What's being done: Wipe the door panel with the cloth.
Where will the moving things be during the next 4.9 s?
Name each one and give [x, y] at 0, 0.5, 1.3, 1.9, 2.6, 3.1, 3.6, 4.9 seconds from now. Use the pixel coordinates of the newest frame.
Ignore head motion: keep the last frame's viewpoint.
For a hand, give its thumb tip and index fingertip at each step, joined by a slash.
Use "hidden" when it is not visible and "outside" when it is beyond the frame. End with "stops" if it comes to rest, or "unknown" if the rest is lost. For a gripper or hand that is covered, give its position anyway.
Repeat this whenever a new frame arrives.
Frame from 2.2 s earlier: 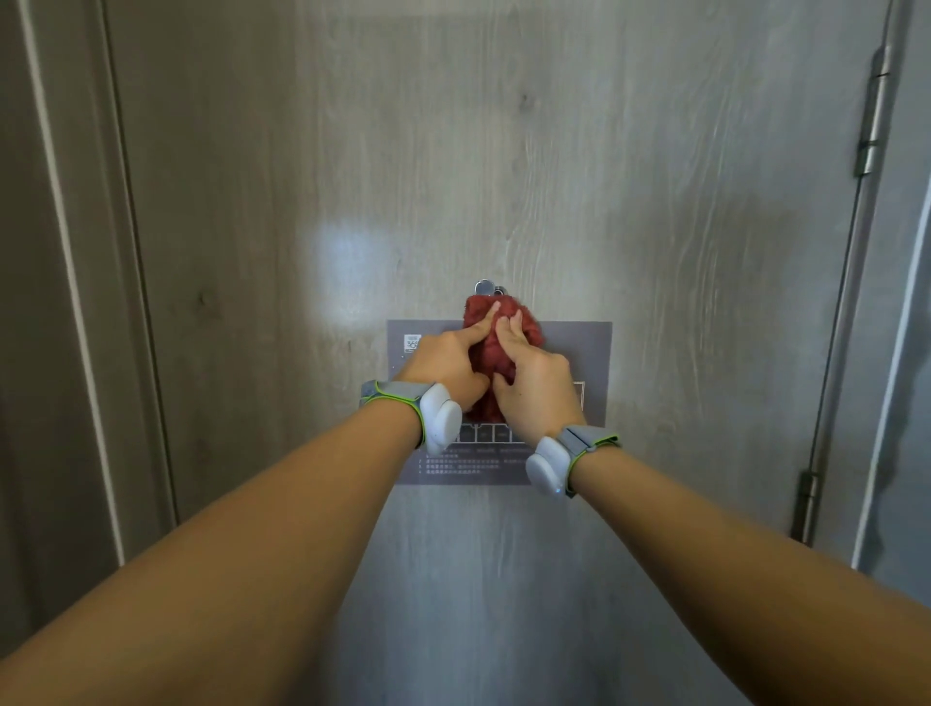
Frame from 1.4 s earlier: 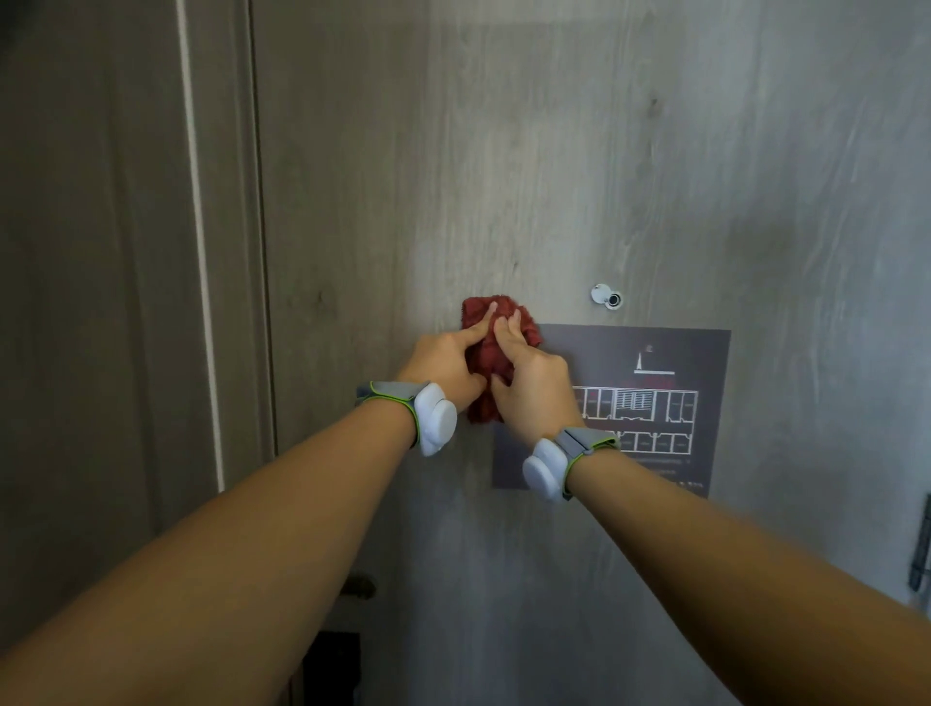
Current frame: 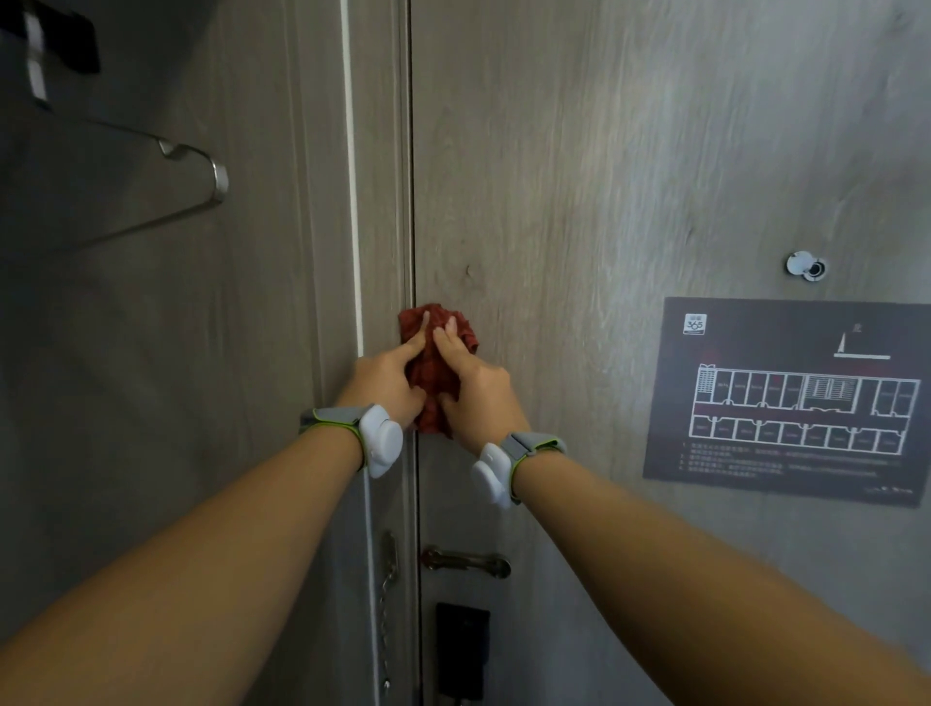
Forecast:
red cleaning cloth: [435, 364] [482, 382] [638, 374] [710, 385] [869, 397] outside outside outside
left hand: [420, 381]/[431, 315] [460, 402]/[467, 328] [622, 389]/[623, 363] [697, 396]/[696, 374] [847, 401]/[853, 385] outside outside outside
right hand: [459, 397]/[441, 330] [514, 415]/[497, 348] [666, 396]/[651, 345] [739, 405]/[720, 372] [895, 414]/[871, 377] outside outside outside

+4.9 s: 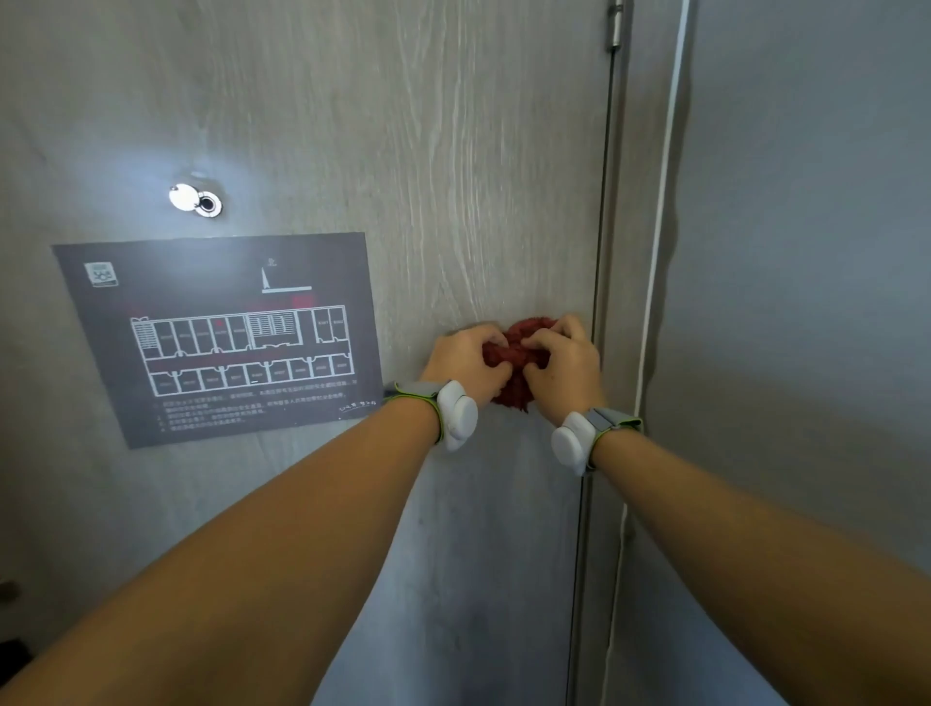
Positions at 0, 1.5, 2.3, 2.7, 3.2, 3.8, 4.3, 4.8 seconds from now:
red cleaning cloth: [516, 358] [241, 385] [54, 402] outside outside outside [91, 474] [195, 457]
left hand: [504, 364]/[508, 351] [223, 398]/[224, 387] [29, 411]/[29, 400] outside outside outside [76, 500]/[66, 487] [182, 485]/[178, 468]
right hand: [537, 364]/[526, 349] [258, 389]/[241, 367] [71, 398]/[79, 377] outside outside outside [117, 471]/[108, 462] [233, 456]/[211, 447]

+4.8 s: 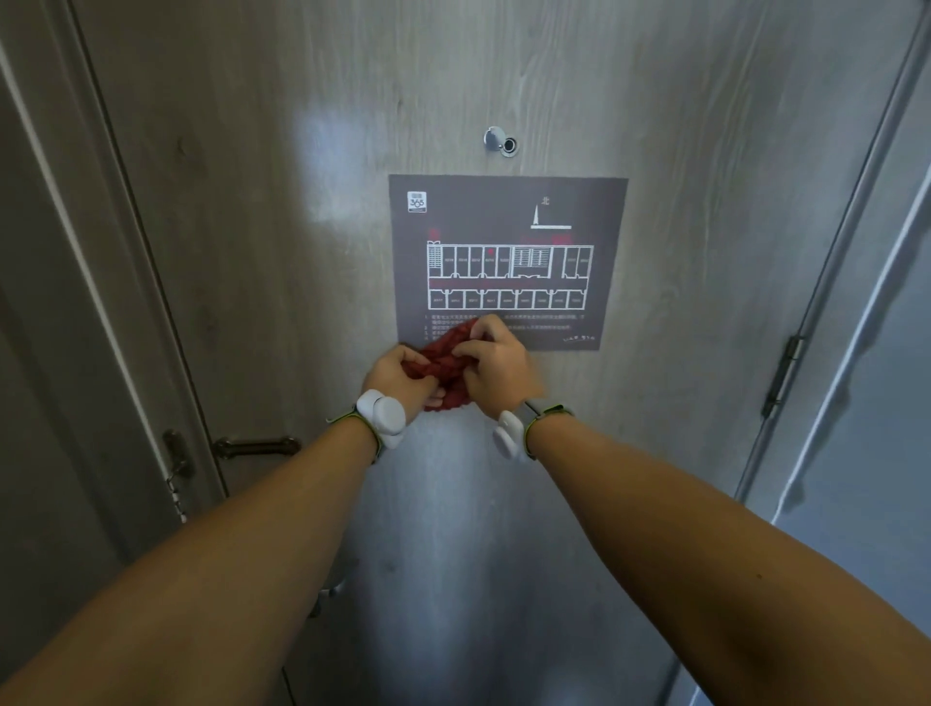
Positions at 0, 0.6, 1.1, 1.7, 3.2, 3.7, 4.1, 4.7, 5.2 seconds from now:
red cleaning cloth: [445, 364] [531, 362] [602, 361] [700, 366] [690, 519] [642, 557] [615, 582] [589, 630] [592, 613]
left hand: [429, 386]/[427, 372] [513, 379]/[511, 369] [584, 375]/[581, 367] [677, 377]/[684, 366] [682, 520]/[684, 508] [630, 566]/[640, 551] [604, 594]/[604, 582] [581, 647]/[584, 629] [581, 628]/[580, 612]
right hand: [481, 366]/[462, 357] [562, 364]/[548, 351] [633, 365]/[620, 349] [730, 374]/[716, 355] [706, 542]/[701, 526] [652, 567]/[654, 558] [627, 595]/[625, 582] [601, 646]/[601, 634] [613, 628]/[606, 613]

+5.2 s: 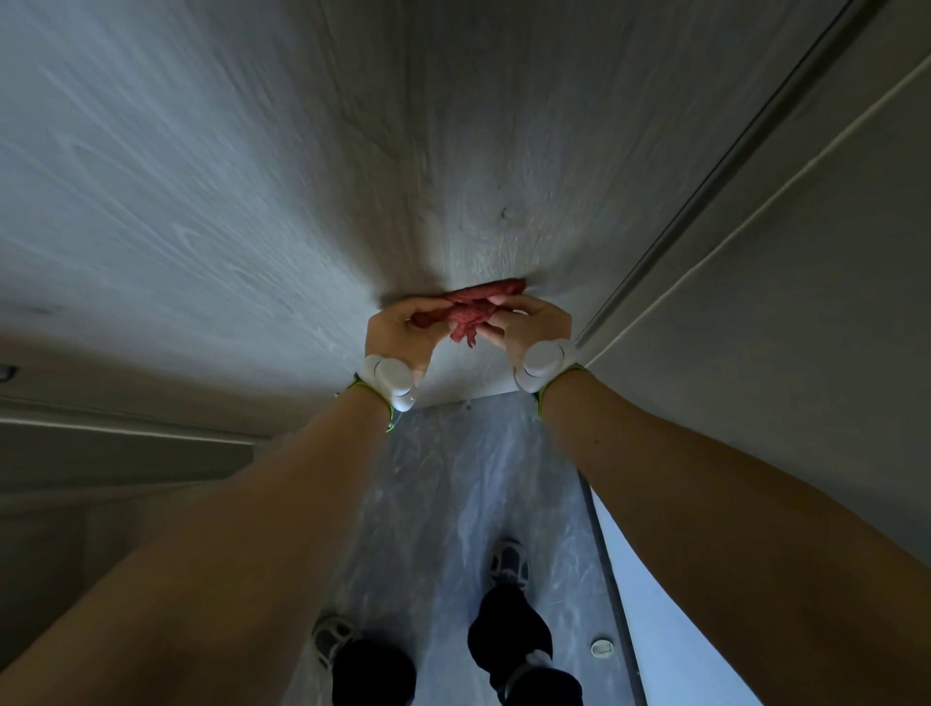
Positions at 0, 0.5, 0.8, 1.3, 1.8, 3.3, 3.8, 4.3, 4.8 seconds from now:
red cleaning cloth: [467, 309] [457, 228] [447, 120] hidden hidden [270, 272] [230, 318] [100, 318] outside
left hand: [453, 328]/[450, 309] [435, 261]/[431, 229] [420, 164]/[409, 113] unknown
right hand: [495, 328]/[488, 308] [485, 250]/[486, 225] [486, 153]/[488, 113] unknown

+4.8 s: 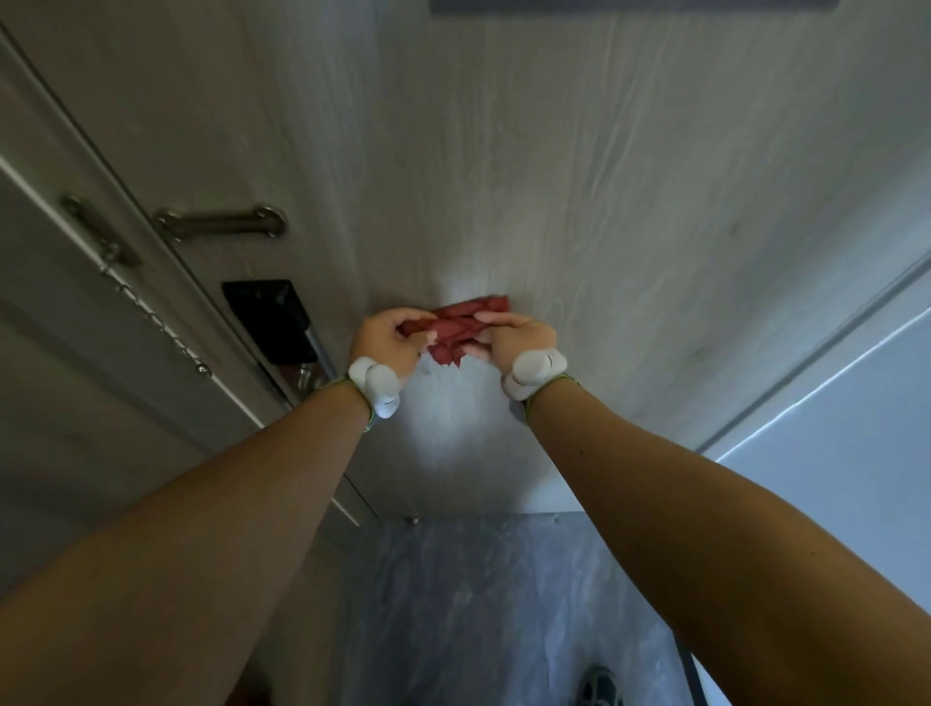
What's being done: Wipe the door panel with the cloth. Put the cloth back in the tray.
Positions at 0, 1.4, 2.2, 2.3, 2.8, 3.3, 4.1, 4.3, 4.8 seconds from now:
red cleaning cloth: [454, 328] outside [453, 24] [437, 31] [363, 115] [480, 410] hidden hidden hidden
left hand: [430, 337]/[437, 322] outside [403, 22]/outside [386, 18]/outside [312, 103]/outside [381, 318]/[388, 286] unknown
right hand: [477, 344]/[471, 326] outside [494, 27]/outside [482, 28]/outside [432, 67]/outside [559, 376]/[563, 298] unknown

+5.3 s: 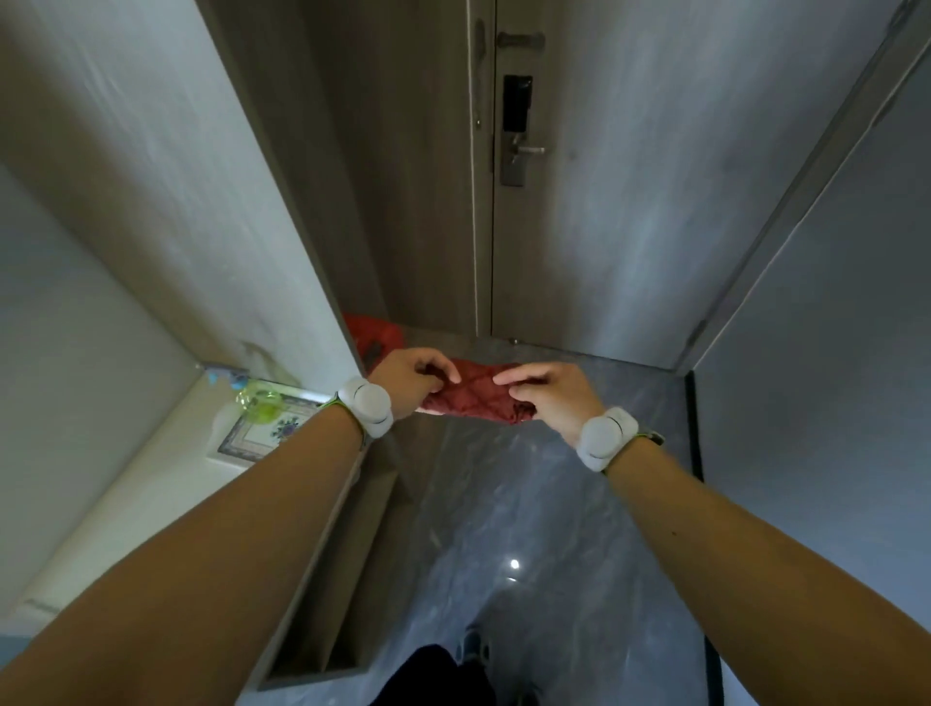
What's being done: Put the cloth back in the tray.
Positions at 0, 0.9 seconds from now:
red cleaning cloth: [477, 392] [307, 408]
left hand: [435, 389]/[456, 385] [278, 410]/[289, 398]
right hand: [512, 394]/[497, 380] [317, 405]/[322, 401]

